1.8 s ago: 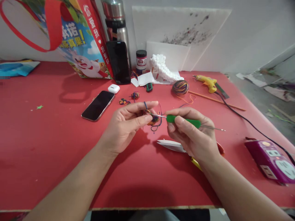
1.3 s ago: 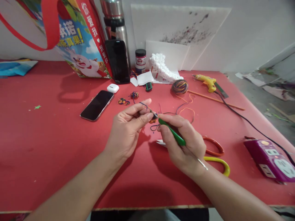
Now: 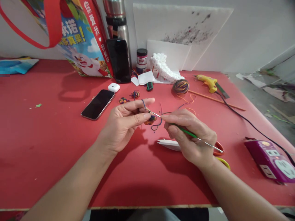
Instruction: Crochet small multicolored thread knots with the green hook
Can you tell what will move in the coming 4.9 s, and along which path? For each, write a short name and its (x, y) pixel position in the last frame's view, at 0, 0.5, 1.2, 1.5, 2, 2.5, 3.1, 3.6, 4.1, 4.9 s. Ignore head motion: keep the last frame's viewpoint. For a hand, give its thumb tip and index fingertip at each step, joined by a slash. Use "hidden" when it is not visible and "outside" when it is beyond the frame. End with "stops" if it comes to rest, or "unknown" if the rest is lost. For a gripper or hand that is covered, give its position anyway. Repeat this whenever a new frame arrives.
green-handled crochet hook: (185, 131) (191, 129) (194, 131) (191, 133) (189, 131) (186, 123) (188, 129) (188, 119) (191, 124) (190, 120)
multicolored crochet piece with working thread: (150, 119) (149, 122) (146, 125) (144, 126) (144, 124) (146, 123) (147, 124) (149, 124) (146, 128) (151, 127)
left hand: (155, 114)/(155, 100) (155, 118)/(157, 104) (152, 118)/(156, 107) (150, 119)/(155, 109) (151, 119)/(156, 114) (149, 120)/(160, 115) (150, 119)/(158, 115) (153, 120)/(162, 111) (151, 122)/(158, 112) (157, 121)/(161, 110)
right hand: (168, 128)/(160, 121) (171, 126)/(164, 122) (172, 128)/(165, 127) (169, 130)/(161, 129) (168, 128)/(161, 128) (169, 120)/(165, 119) (168, 127)/(162, 127) (174, 118)/(172, 117) (173, 122)/(171, 121) (177, 117)/(173, 118)

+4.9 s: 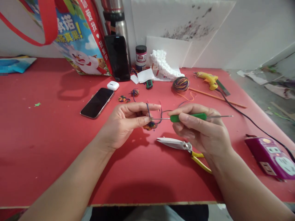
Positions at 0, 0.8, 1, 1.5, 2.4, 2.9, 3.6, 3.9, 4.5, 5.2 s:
green-handled crochet hook: (189, 117) (178, 113) (181, 113) (185, 117) (188, 125) (179, 114) (175, 115) (176, 114) (181, 120) (180, 122)
multicolored crochet piece with working thread: (150, 125) (154, 119) (152, 118) (150, 116) (148, 119) (155, 114) (152, 114) (153, 116) (152, 116) (153, 113)
left hand: (156, 119)/(160, 108) (157, 111)/(154, 105) (156, 108)/(152, 106) (155, 106)/(151, 104) (157, 107)/(151, 108) (162, 113)/(158, 102) (157, 110)/(153, 104) (159, 111)/(152, 107) (156, 107)/(152, 108) (155, 106)/(153, 105)
right hand: (176, 115)/(173, 116) (176, 109)/(170, 109) (175, 109)/(170, 108) (176, 112)/(170, 106) (175, 119)/(170, 114) (177, 110)/(172, 108) (173, 110)/(167, 109) (173, 109)/(166, 108) (173, 115)/(167, 109) (170, 117)/(165, 110)

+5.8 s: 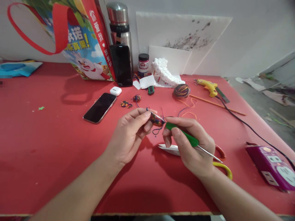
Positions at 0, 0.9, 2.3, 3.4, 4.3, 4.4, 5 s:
green-handled crochet hook: (183, 135) (184, 136) (177, 138) (177, 143) (176, 142) (176, 142) (176, 145)
multicolored crochet piece with working thread: (157, 121) (158, 124) (159, 122) (159, 124) (153, 124) (153, 124) (149, 122)
left hand: (158, 113)/(157, 115) (163, 115)/(158, 106) (163, 118)/(156, 105) (165, 119)/(160, 107) (156, 119)/(154, 105) (156, 118)/(154, 105) (152, 116)/(152, 104)
right hand: (171, 129)/(166, 121) (174, 130)/(169, 122) (165, 136)/(161, 123) (165, 139)/(161, 126) (163, 138)/(156, 128) (163, 138)/(156, 128) (164, 138)/(154, 129)

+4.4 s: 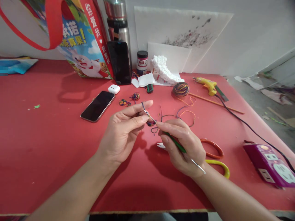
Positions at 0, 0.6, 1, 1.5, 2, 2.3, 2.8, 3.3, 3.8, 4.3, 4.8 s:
green-handled crochet hook: (175, 141) (175, 144) (177, 146) (177, 150) (171, 147) (173, 144) (168, 150) (176, 145) (176, 140) (179, 140) (184, 140)
left hand: (154, 116)/(152, 103) (150, 114)/(150, 102) (148, 113)/(149, 102) (154, 118)/(153, 102) (157, 120)/(156, 102) (154, 118)/(153, 102) (154, 120)/(156, 104) (153, 120)/(152, 102) (153, 119)/(153, 101) (152, 118)/(152, 102) (150, 118)/(155, 104)
right hand: (162, 137)/(154, 126) (162, 137)/(152, 127) (164, 138)/(153, 129) (162, 139)/(154, 132) (158, 138)/(153, 121) (160, 137)/(151, 124) (157, 136)/(151, 121) (162, 137)/(152, 126) (164, 135)/(156, 128) (166, 135)/(158, 129) (169, 134)/(159, 132)

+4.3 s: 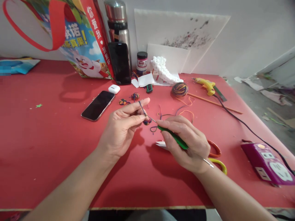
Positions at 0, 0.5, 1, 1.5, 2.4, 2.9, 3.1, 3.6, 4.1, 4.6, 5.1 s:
green-handled crochet hook: (176, 138) (180, 137) (187, 133) (184, 123) (178, 122) (174, 119) (174, 118) (174, 120) stops
multicolored crochet piece with working thread: (147, 121) (144, 122) (143, 124) (151, 126) (154, 123) (155, 124) (154, 123) (155, 127) (157, 124) (157, 126) (157, 127)
left hand: (149, 116)/(150, 101) (148, 117)/(153, 103) (147, 119)/(153, 109) (153, 120)/(157, 108) (152, 114)/(156, 108) (158, 117)/(157, 108) (155, 114)/(157, 110) (160, 117)/(158, 115) (164, 120)/(157, 117) (164, 120)/(159, 119) (166, 120)/(162, 120)
right hand: (164, 133)/(156, 127) (166, 131)/(156, 129) (170, 126)/(162, 128) (173, 117)/(168, 122) (173, 114)/(165, 118) (173, 112)/(165, 116) (172, 112)/(165, 117) (169, 113)/(162, 118) (173, 112)/(165, 116) stops

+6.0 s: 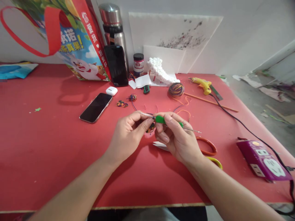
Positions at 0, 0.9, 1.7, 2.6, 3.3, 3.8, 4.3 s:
green-handled crochet hook: (169, 122) (167, 123) (169, 124) (168, 133) (176, 129) (180, 129) (177, 130)
multicolored crochet piece with working thread: (151, 128) (148, 125) (148, 127) (145, 127) (139, 125) (139, 128) (141, 130)
left hand: (157, 118)/(156, 124) (155, 120)/(152, 113) (153, 119)/(149, 109) (151, 119)/(147, 106) (145, 118)/(145, 104) (145, 120)/(145, 107) (148, 121)/(148, 106)
right hand: (165, 114)/(157, 119) (163, 115)/(156, 120) (165, 117)/(157, 120) (157, 132)/(153, 120) (166, 125)/(157, 121) (170, 123)/(162, 124) (168, 124)/(161, 122)

